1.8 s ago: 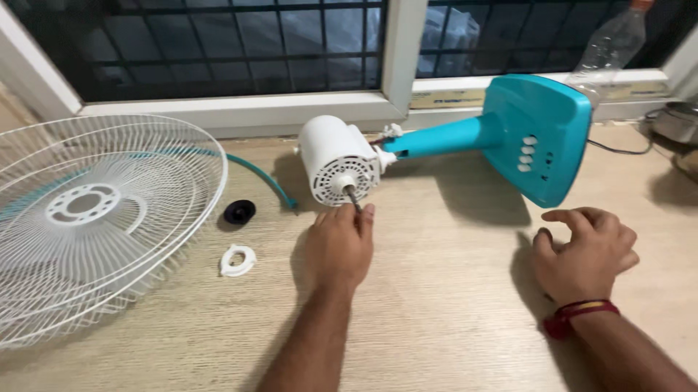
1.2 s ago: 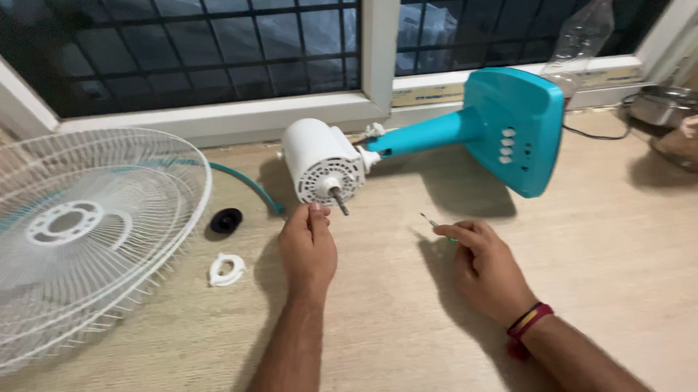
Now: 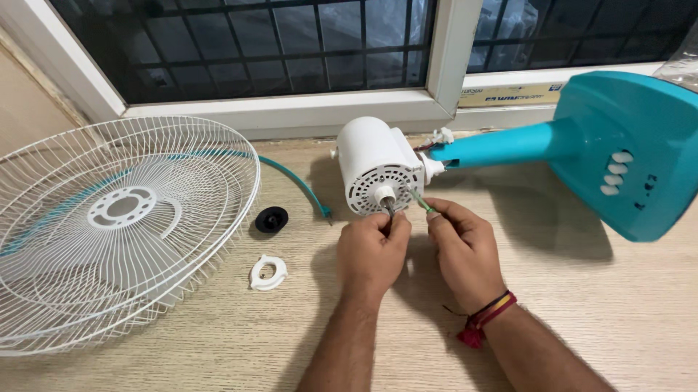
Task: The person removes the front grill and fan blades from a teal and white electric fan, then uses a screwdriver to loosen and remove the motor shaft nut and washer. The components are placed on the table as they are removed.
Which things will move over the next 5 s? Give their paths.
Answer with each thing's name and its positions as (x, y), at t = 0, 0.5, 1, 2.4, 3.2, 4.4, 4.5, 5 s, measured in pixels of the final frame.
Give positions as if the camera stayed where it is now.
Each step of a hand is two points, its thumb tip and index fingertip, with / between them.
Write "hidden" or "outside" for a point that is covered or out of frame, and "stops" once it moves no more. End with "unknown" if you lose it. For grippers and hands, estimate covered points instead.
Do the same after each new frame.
left hand: (402, 216)/(396, 240) (387, 205)/(400, 223) (415, 224)/(415, 239) (394, 210)/(383, 163) (394, 214)/(383, 164) stops
right hand: (432, 216)/(420, 202) (435, 215)/(425, 206) (430, 219)/(420, 209) (424, 208)/(416, 213) (433, 204)/(421, 226) (425, 209)/(425, 220) (423, 213)/(428, 215) (426, 211)/(428, 212)

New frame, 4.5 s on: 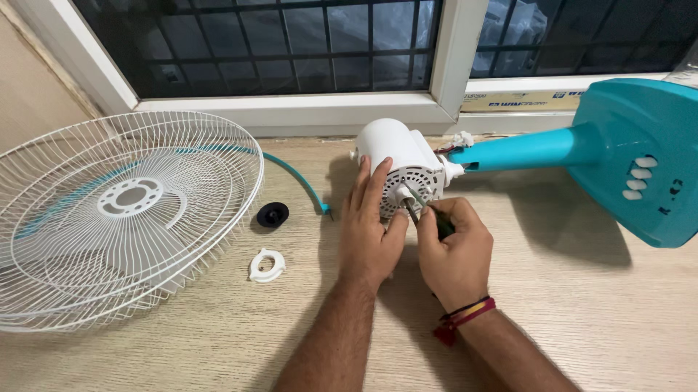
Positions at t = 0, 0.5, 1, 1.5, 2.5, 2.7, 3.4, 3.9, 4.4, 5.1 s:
right hand: (425, 211)/(430, 213) (428, 209)/(430, 210) (431, 205)/(423, 231) (415, 215)/(430, 217) (420, 211)/(429, 219) (427, 206)/(428, 228) (419, 217)/(426, 205) (432, 197)/(432, 227) (414, 212)/(434, 224) (427, 204)/(430, 226)

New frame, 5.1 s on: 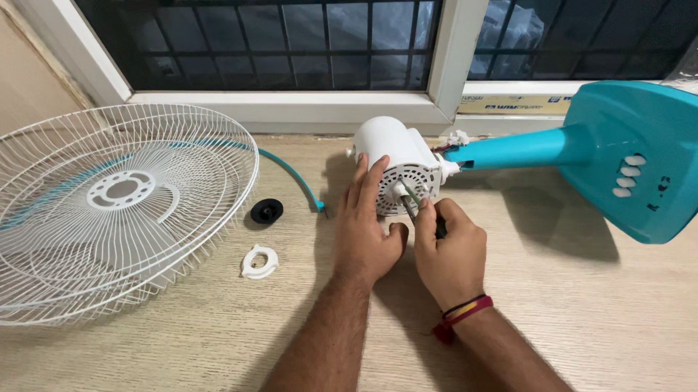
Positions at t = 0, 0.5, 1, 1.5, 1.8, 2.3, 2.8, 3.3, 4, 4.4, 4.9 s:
left hand: (396, 226)/(385, 160) (399, 227)/(385, 160) (402, 228)/(386, 160) (410, 212)/(412, 234) (425, 209)/(434, 229) (422, 209)/(439, 227) (427, 210)/(421, 237) (429, 213)/(423, 241) (427, 213)/(422, 242) (426, 212)/(425, 240) (423, 213)/(433, 234)
right hand: (424, 204)/(427, 226) (418, 210)/(427, 213) (409, 214)/(408, 208) (426, 207)/(430, 200) (422, 212)/(436, 203) (441, 238)/(422, 260) (426, 243)/(429, 261) (431, 238)/(428, 257) (426, 241)/(431, 261) (423, 243)/(424, 263) (426, 239)/(425, 258)

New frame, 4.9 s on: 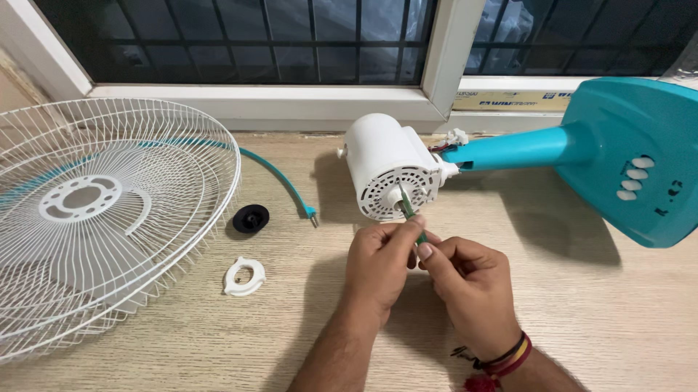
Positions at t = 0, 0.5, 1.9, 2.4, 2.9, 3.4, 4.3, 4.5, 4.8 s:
left hand: (422, 221)/(433, 244) (414, 218)/(429, 242) (416, 217)/(425, 242) (418, 218)/(427, 240) (421, 219)/(418, 249) (427, 219)/(417, 254) (426, 221)/(427, 248) (422, 221)/(427, 247) (425, 220)/(422, 250)
right hand: (424, 248)/(423, 269) (422, 253)/(421, 270) (427, 248)/(428, 266) (433, 245)/(427, 266) (420, 252)/(425, 260) (428, 246)/(432, 265) (433, 244)/(425, 269) (438, 239)/(428, 265) (425, 246)/(431, 265)

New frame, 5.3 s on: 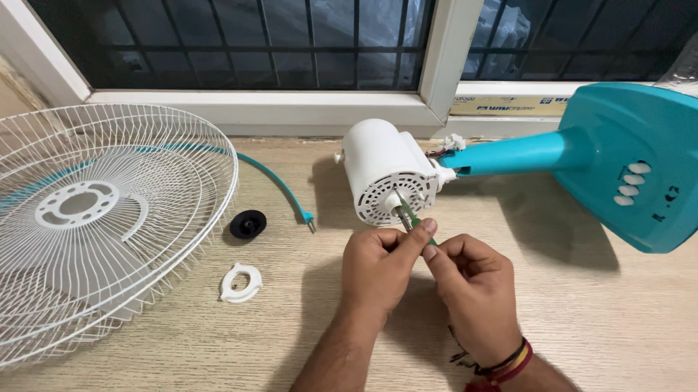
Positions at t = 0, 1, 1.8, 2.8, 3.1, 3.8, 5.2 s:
green screwdriver: (417, 222) (482, 220) hidden hidden hidden (476, 206) (419, 221)
left hand: (428, 225)/(418, 266) (377, 207)/(376, 216) (362, 193)/(357, 195) (363, 195)/(360, 196) (370, 199)/(356, 194) (409, 219)/(362, 167) (393, 214)/(389, 211)
right hand: (431, 251)/(431, 268) (481, 234)/(511, 225) (395, 188)/(401, 184) (389, 191)/(407, 186) (441, 181)/(447, 183) (481, 214)/(472, 205) (424, 235)/(421, 223)

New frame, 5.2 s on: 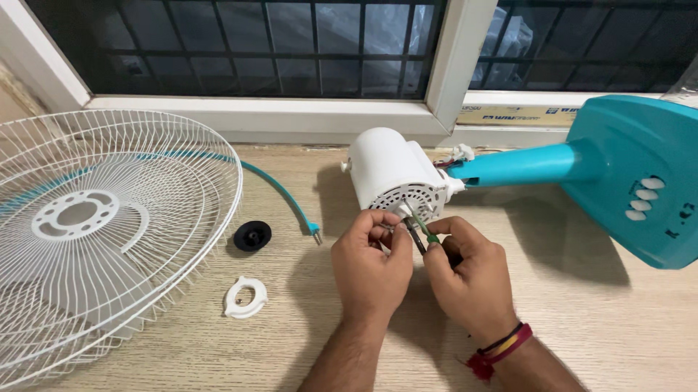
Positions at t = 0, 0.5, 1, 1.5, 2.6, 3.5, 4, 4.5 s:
left hand: (402, 227)/(399, 224) (403, 229)/(399, 226) (398, 223)/(399, 221) (401, 228)/(401, 225) (419, 218)/(420, 242) (419, 222)/(424, 242) (425, 222)/(422, 251) (417, 224)/(427, 236)
right hand: (434, 249)/(430, 236) (437, 248)/(431, 236) (437, 249)/(433, 238) (434, 251)/(432, 238) (423, 252)/(424, 229) (422, 247)/(439, 216) (422, 248)/(439, 236) (424, 249)/(434, 227)

